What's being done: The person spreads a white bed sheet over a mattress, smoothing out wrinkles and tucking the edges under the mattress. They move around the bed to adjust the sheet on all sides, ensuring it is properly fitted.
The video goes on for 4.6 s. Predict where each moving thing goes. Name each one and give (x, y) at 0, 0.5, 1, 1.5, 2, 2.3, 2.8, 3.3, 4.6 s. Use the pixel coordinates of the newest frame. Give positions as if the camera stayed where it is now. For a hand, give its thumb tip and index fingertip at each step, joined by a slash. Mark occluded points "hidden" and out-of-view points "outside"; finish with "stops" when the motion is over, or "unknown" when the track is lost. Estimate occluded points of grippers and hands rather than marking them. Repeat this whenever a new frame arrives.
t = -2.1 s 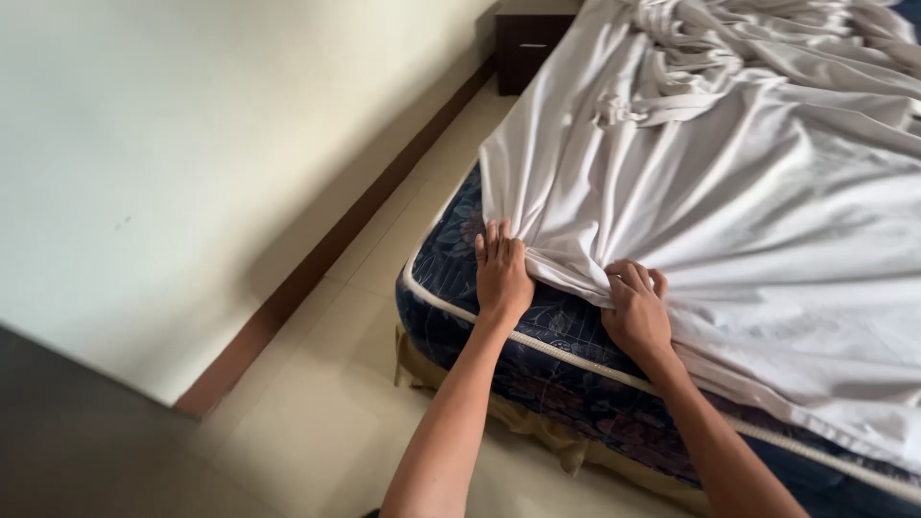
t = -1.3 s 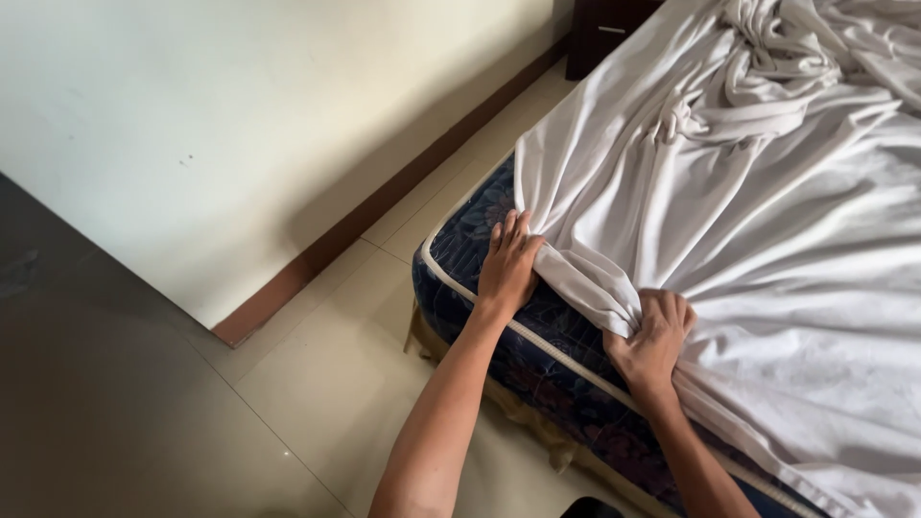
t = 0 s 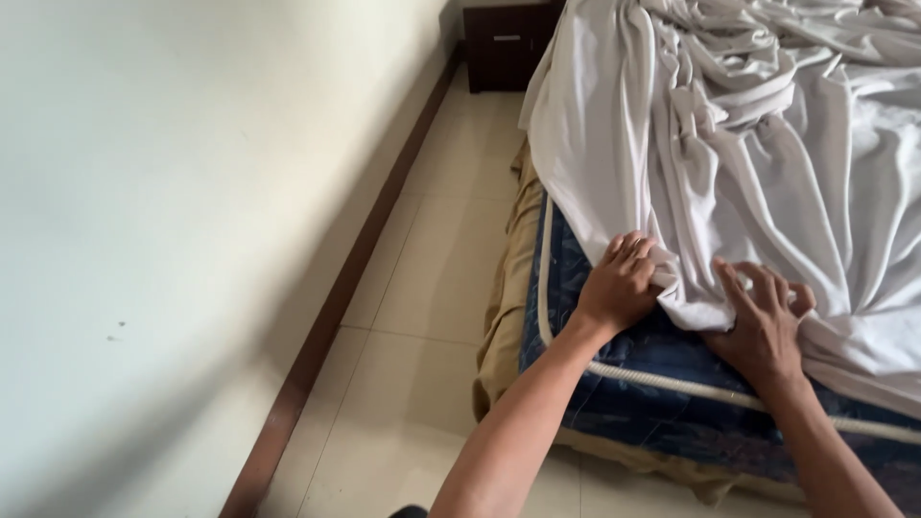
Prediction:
white bed sheet: (748, 173) (736, 168) (752, 171) (780, 156) (756, 147) (759, 150) (770, 172) (777, 184) (776, 201)
left hand: (662, 279)/(647, 261) (636, 270)/(625, 254) (655, 292)/(659, 289) (581, 281)/(581, 276) (634, 269)/(643, 270) (592, 271)/(599, 256) (576, 271)/(582, 267) (582, 274)/(590, 260) (677, 310)/(676, 303)
right hand: (698, 327)/(713, 269) (774, 315)/(779, 316) (722, 317)/(723, 286) (741, 291)/(744, 269) (864, 316)/(872, 301) (851, 344)/(869, 329) (672, 323)/(670, 250) (735, 349)/(714, 323) (721, 348)/(710, 311)

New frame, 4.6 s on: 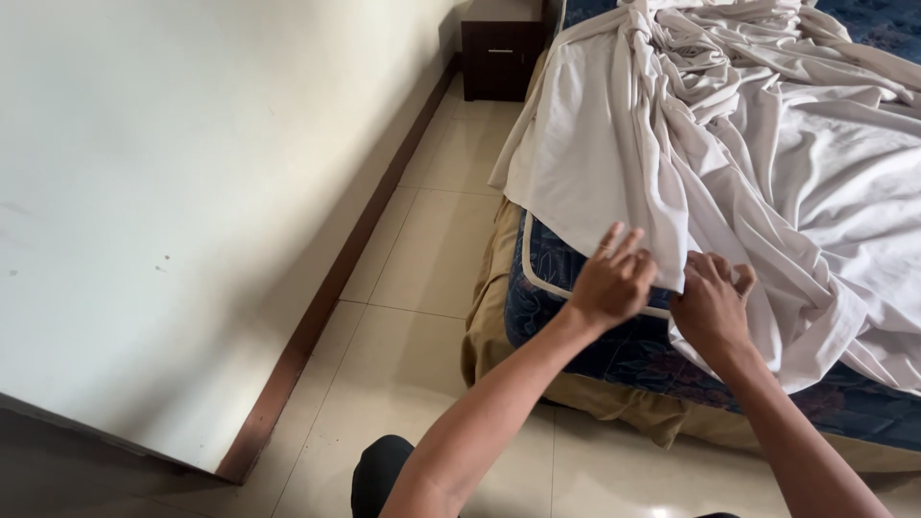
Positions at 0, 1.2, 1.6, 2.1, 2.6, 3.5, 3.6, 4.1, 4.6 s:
white bed sheet: (727, 165) (726, 167) (730, 156) (734, 162) (733, 172) (697, 182) (694, 179) (735, 192) (723, 183)
left hand: (643, 262)/(643, 258) (585, 265)/(606, 243) (585, 261)/(587, 271) (581, 271)/(598, 246) (622, 288)/(627, 296) (624, 309)/(592, 315) (634, 327)/(616, 317) (587, 299)/(595, 270) (601, 291)/(595, 286)
right hand: (681, 299)/(673, 267) (694, 293)/(689, 282) (738, 302)/(744, 300) (674, 309)/(665, 286) (739, 340)/(748, 285) (719, 336)/(727, 342) (727, 334)/(741, 345) (634, 317)/(645, 288) (666, 291)/(678, 280)

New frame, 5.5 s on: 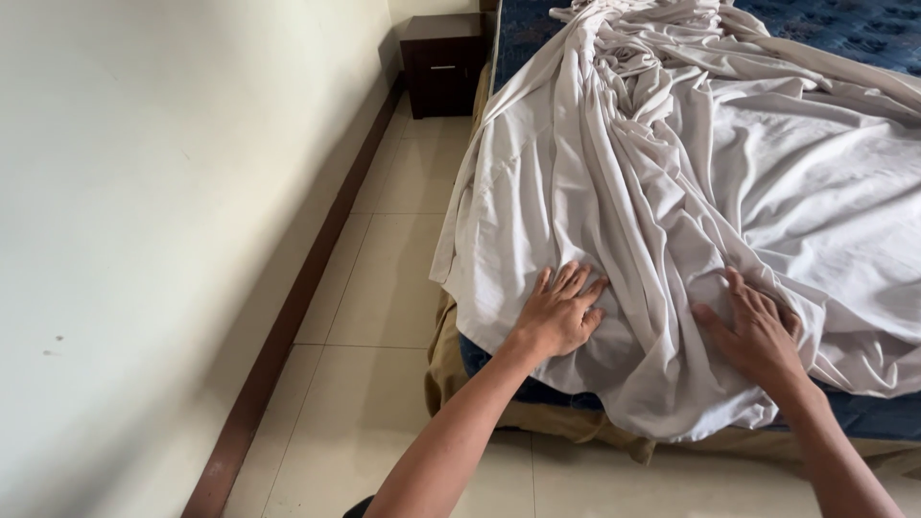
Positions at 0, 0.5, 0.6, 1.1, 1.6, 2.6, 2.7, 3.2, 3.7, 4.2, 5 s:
white bed sheet: (676, 201) (682, 215) (693, 208) (723, 223) (744, 276) (688, 276) (676, 279) (626, 328) (622, 322) (626, 360) (589, 366)
left hand: (603, 311)/(601, 278) (618, 318)/(591, 266) (621, 329)/(591, 277) (632, 403)/(603, 350) (577, 414)/(561, 364) (716, 424)/(686, 379) (720, 428)/(689, 375) (687, 488)/(678, 458) (815, 514)/(771, 475) outside/(721, 477) outside/(823, 510)
right hand: (695, 311)/(732, 265) (740, 314)/(748, 284) (735, 328)/(749, 295) (718, 417)/(734, 380) (763, 470)/(771, 416) (898, 354)/(886, 339) (877, 360)/(866, 340) (825, 503)/(832, 431) outside outside (868, 476)/(835, 462)

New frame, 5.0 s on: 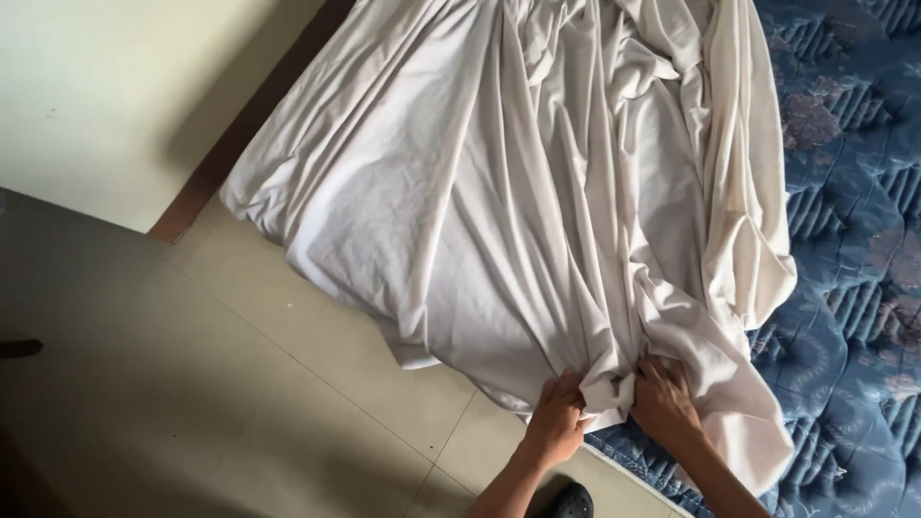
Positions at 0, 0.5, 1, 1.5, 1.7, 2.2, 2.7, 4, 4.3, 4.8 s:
white bed sheet: (532, 201) (559, 220) (567, 257) (538, 259) (542, 258) (546, 265) (546, 308) (550, 370) (535, 365) (542, 389)
left hand: (589, 415)/(588, 388) (552, 367)/(528, 333) (531, 380)/(511, 351) (552, 432)/(539, 403) (571, 430)/(530, 382) (562, 402)/(531, 370) (544, 419)/(531, 393) (560, 429)/(555, 404) (553, 428)/(547, 404) outside/(610, 459)
right hand: (642, 399)/(635, 380) (619, 435)/(643, 422) (596, 406)/(578, 375) (602, 433)/(595, 384) (606, 450)/(607, 393) (601, 443)/(597, 412) (601, 464)/(599, 437) (591, 456)/(594, 441) (623, 453)/(621, 438) (650, 472)/(659, 453)

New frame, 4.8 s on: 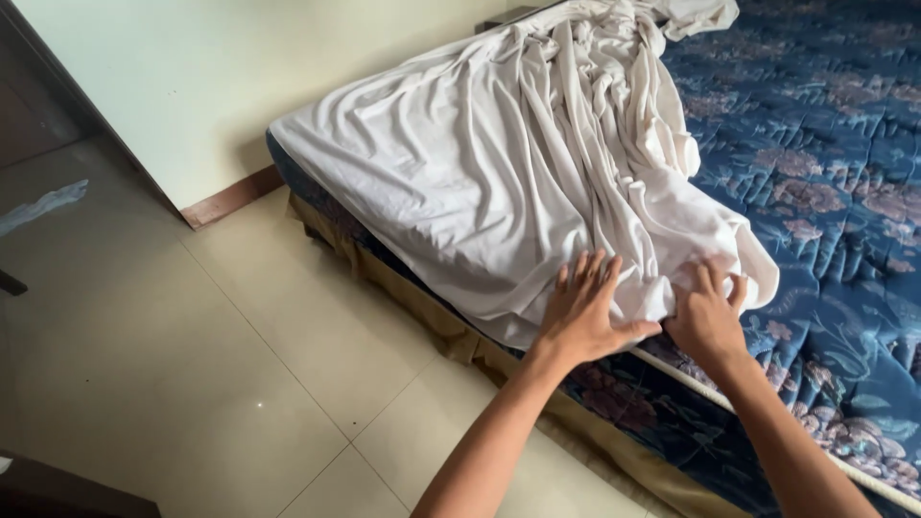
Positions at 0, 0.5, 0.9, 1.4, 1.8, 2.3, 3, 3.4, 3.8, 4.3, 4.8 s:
white bed sheet: (532, 173) (536, 187) (514, 188) (511, 188) (539, 204) (543, 194) (532, 191) (558, 203) (563, 187) (584, 185) (530, 196)
left hand: (652, 331)/(615, 256) (623, 345)/(621, 337) (607, 358)/(607, 267) (663, 339)/(650, 302) (736, 404)/(747, 367) (672, 423)/(667, 310) (689, 401)/(675, 314) (678, 343)/(682, 301) (694, 386)/(709, 333) (683, 383)/(672, 326) (661, 387)/(657, 347)
right hand: (674, 321)/(674, 288) (656, 397)/(669, 368) (671, 323)/(687, 250) (706, 312)/(705, 302) (863, 386)/(896, 354) (731, 378)/(717, 327) (712, 367)/(723, 338) (718, 358)/(710, 332) (770, 396)/(754, 348) (732, 388)/(720, 343) (730, 392)/(704, 347)

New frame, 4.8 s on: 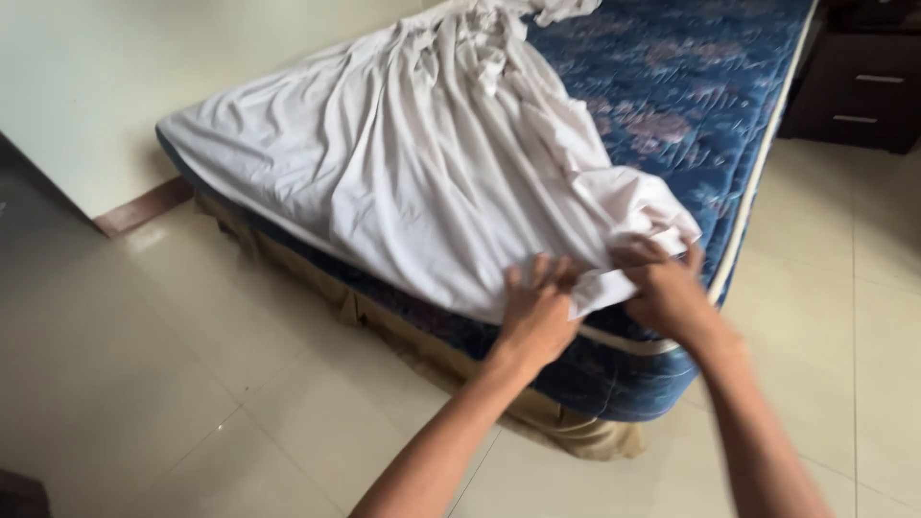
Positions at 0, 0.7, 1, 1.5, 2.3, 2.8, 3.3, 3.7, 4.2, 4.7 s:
white bed sheet: (439, 158) (448, 179) (451, 176) (447, 190) (461, 207) (481, 211) (466, 213) (485, 213) (496, 193) (516, 187)
left hand: (583, 306)/(574, 273) (596, 326)/(571, 259) (626, 315)/(595, 251) (596, 289)/(592, 271) (597, 301)/(586, 272) (585, 289)/(580, 275) (605, 309)/(585, 248) (608, 297)/(599, 269) (726, 301)/(712, 274) (759, 322)/(719, 260)
right hand: (640, 298)/(613, 265) (680, 264)/(661, 230) (686, 272)/(671, 233) (748, 259)/(740, 250) (687, 268)/(710, 259) (862, 297)/(858, 302) (674, 293)/(718, 239) (674, 294)/(678, 277) (868, 297)/(886, 311) (821, 313)/(832, 302)

